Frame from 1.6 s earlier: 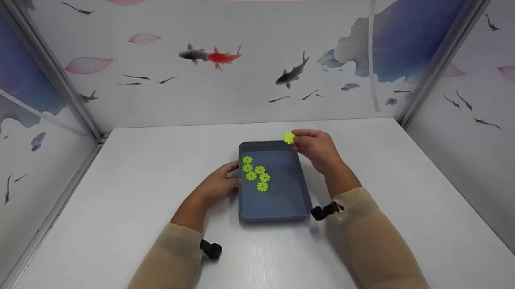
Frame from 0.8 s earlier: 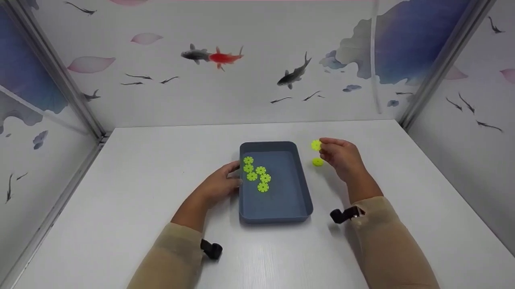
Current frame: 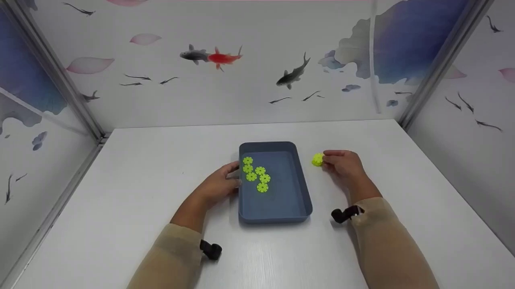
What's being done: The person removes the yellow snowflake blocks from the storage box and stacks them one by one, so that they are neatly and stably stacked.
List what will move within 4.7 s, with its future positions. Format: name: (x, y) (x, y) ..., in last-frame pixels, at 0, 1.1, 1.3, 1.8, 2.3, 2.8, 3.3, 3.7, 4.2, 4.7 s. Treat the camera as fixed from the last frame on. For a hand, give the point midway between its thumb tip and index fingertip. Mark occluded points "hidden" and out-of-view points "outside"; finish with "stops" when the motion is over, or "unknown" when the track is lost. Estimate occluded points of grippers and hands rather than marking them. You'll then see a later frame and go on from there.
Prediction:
right hand: (326, 156) (328, 156) (325, 150) (311, 146) (290, 142) (268, 144) (261, 149) (261, 158) (262, 167) (263, 168)

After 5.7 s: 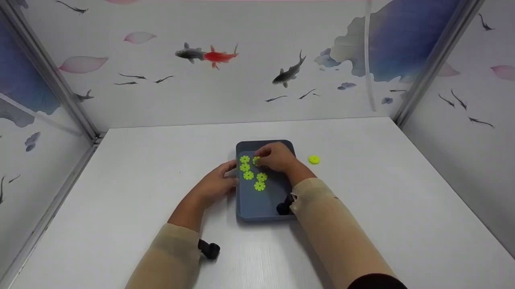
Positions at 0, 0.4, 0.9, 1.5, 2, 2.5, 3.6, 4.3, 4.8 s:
yellow snowflake block: (257, 161) (254, 154) (253, 149) (269, 133) (297, 138) (313, 141) (315, 156) stops
right hand: (259, 160) (259, 153) (260, 148) (277, 132) (305, 137) (320, 140) (323, 155) stops

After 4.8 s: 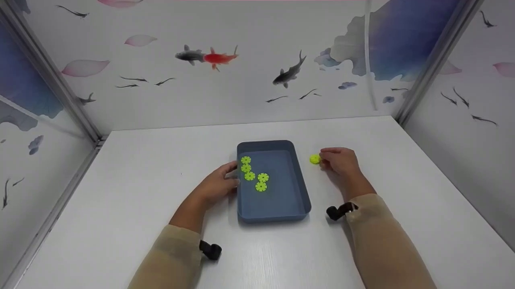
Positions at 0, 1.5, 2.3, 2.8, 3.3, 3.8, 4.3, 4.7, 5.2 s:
right hand: (324, 154) (264, 140) (262, 165) (266, 175) (266, 177) (266, 176) (265, 175) (265, 174) (264, 166)

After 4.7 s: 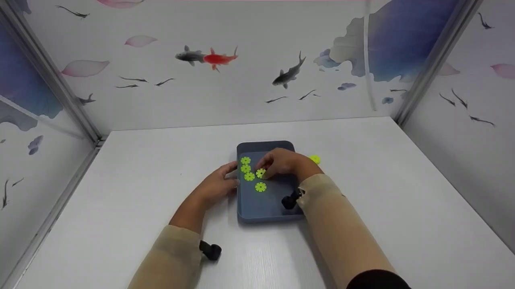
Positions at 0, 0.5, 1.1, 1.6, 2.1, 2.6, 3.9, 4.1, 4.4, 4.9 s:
yellow snowflake block: (261, 173) (260, 171) (261, 148) (277, 142) (302, 142) (314, 144) (316, 157) stops
right hand: (264, 174) (264, 167) (266, 148) (283, 140) (308, 140) (320, 143) (323, 155) (324, 155) (324, 154) (318, 147)

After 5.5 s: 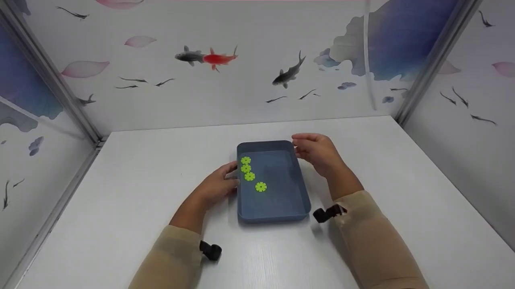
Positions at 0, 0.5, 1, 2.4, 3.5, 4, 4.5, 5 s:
yellow snowflake block: (261, 187) (261, 187) (261, 187) (261, 187) (260, 183) (259, 184) (259, 175) (257, 160)
right hand: (295, 141) (269, 141) (255, 156) (265, 184) (264, 186) (263, 180) (263, 172) (263, 158)

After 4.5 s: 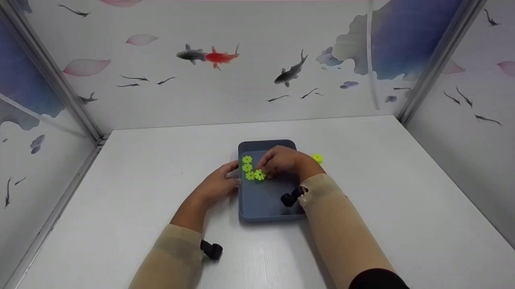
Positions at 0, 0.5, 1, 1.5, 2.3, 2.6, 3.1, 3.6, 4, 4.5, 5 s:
yellow snowflake block: (260, 174) (259, 159) (279, 148) (305, 144) (319, 149) (319, 154) (318, 156) (315, 159) (315, 159) (315, 159) hidden
right hand: (264, 171) (264, 157) (283, 147) (310, 141) (325, 147) (326, 151) (325, 152) (326, 151) (320, 143) (305, 141) (286, 141)

